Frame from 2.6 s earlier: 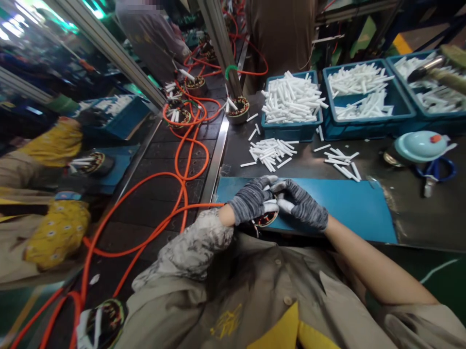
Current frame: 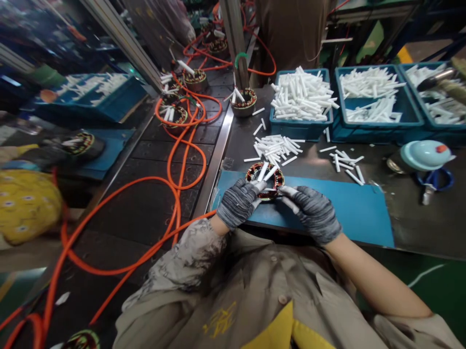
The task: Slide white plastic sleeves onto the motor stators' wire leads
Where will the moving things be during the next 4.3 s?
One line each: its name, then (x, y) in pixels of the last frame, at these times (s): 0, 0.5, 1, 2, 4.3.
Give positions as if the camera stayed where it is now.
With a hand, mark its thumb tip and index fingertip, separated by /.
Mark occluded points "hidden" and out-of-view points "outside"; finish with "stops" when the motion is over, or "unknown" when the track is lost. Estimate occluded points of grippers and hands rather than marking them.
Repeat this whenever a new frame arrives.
copper-wound motor stator: (264, 181) (264, 180) (264, 180) (116, 224) (86, 302)
left hand: (260, 196)/(265, 184) (264, 200)/(268, 187) (264, 203)/(267, 186) (127, 206)/(119, 216) (277, 186)/(276, 182)

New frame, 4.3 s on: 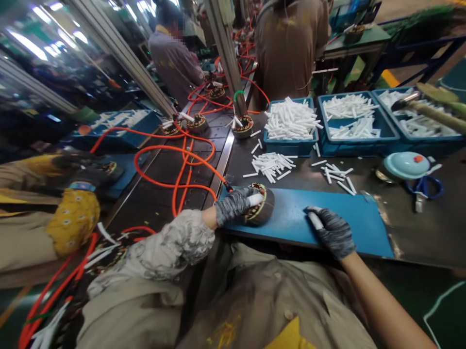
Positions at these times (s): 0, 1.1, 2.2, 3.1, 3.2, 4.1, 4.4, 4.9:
copper-wound motor stator: (257, 203) (270, 207) (276, 207) (272, 212) (275, 214) (271, 214) (272, 215) (274, 212)
left hand: (269, 197)/(270, 194) (275, 201)/(268, 207) (290, 214)/(282, 209) (283, 199)/(284, 182) (284, 209)/(285, 198) (274, 210)/(282, 204) (277, 210)/(282, 203) (291, 202)/(287, 191)
right hand: (310, 214)/(306, 210) (274, 203)/(271, 202) (288, 203)/(281, 190) (297, 218)/(287, 206) (297, 215)/(287, 201) (276, 212)/(274, 214) (278, 213)/(275, 209) (289, 216)/(290, 196)

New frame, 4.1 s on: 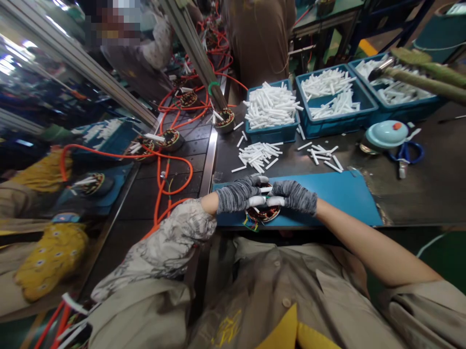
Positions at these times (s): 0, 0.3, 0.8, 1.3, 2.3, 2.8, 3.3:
copper-wound motor stator: (263, 205) (264, 205) (266, 201) (262, 198) (258, 195) stops
white plastic sleeve: hidden hidden hidden hidden (327, 163) (292, 198) (272, 207)
left hand: (264, 200)/(272, 193) (268, 199)/(273, 191) (280, 189)/(276, 178) (245, 216)/(259, 199) (257, 214)/(266, 203) (259, 208)/(268, 201) (262, 209)/(271, 204)
right hand: (266, 201)/(266, 204) (269, 202)/(266, 198) (281, 203)/(280, 183) (258, 213)/(264, 218) (329, 167)/(330, 165) (297, 198)/(292, 195) (274, 203)/(275, 222)

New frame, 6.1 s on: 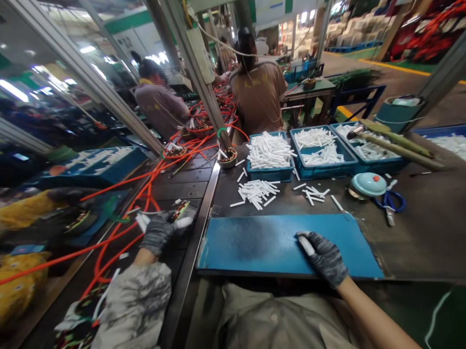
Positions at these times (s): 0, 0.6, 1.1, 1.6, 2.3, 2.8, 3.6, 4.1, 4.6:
copper-wound motor stator: (175, 217) (267, 232) (254, 238) (255, 241) (255, 239) (253, 237) (255, 238) stops
left hand: (195, 217)/(187, 217) (226, 217)/(221, 201) (243, 239)/(241, 228) (267, 235)/(264, 231) (258, 229)/(261, 228) (253, 235)/(251, 235) (264, 228)/(264, 210) (252, 238)/(260, 232) (255, 242)/(258, 241)
right hand: (300, 239)/(296, 237) (284, 256)/(281, 241) (283, 228)/(274, 217) (269, 243)/(273, 256) (275, 244)/(262, 228) (254, 238)/(253, 236) (284, 246)/(277, 239) (260, 242)/(249, 231) (254, 241)/(253, 241)

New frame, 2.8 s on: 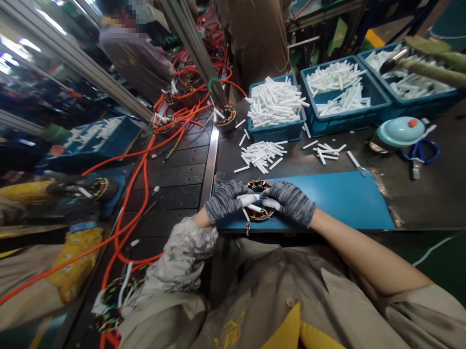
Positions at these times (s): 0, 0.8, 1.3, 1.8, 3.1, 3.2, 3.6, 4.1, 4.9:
copper-wound motor stator: (258, 200) (261, 200) (259, 201) (261, 203) (251, 192) stops
left hand: (258, 198)/(256, 198) (269, 191)/(268, 173) (257, 200)/(265, 194) (260, 204)/(263, 203) (248, 207)/(252, 197) (250, 206)/(256, 199) (262, 209)/(264, 196) stops
right hand: (260, 200)/(258, 199) (291, 206)/(283, 199) (266, 204)/(253, 194) (259, 203)/(259, 203) (261, 204)/(267, 202) unknown

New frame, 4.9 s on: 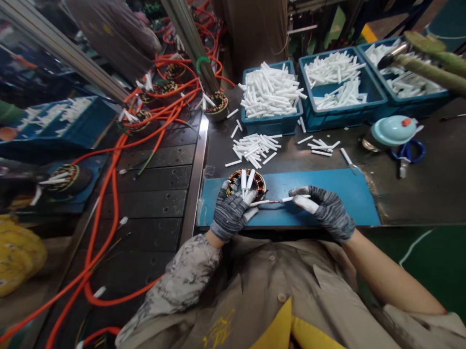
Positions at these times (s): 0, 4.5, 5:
copper-wound motor stator: (246, 187) (127, 305) hidden
copper-wound motor stator: hidden (352, 205) (462, 183)
right hand: (294, 199)/(289, 195) (333, 217)/(332, 206) (446, 189)/(449, 186)

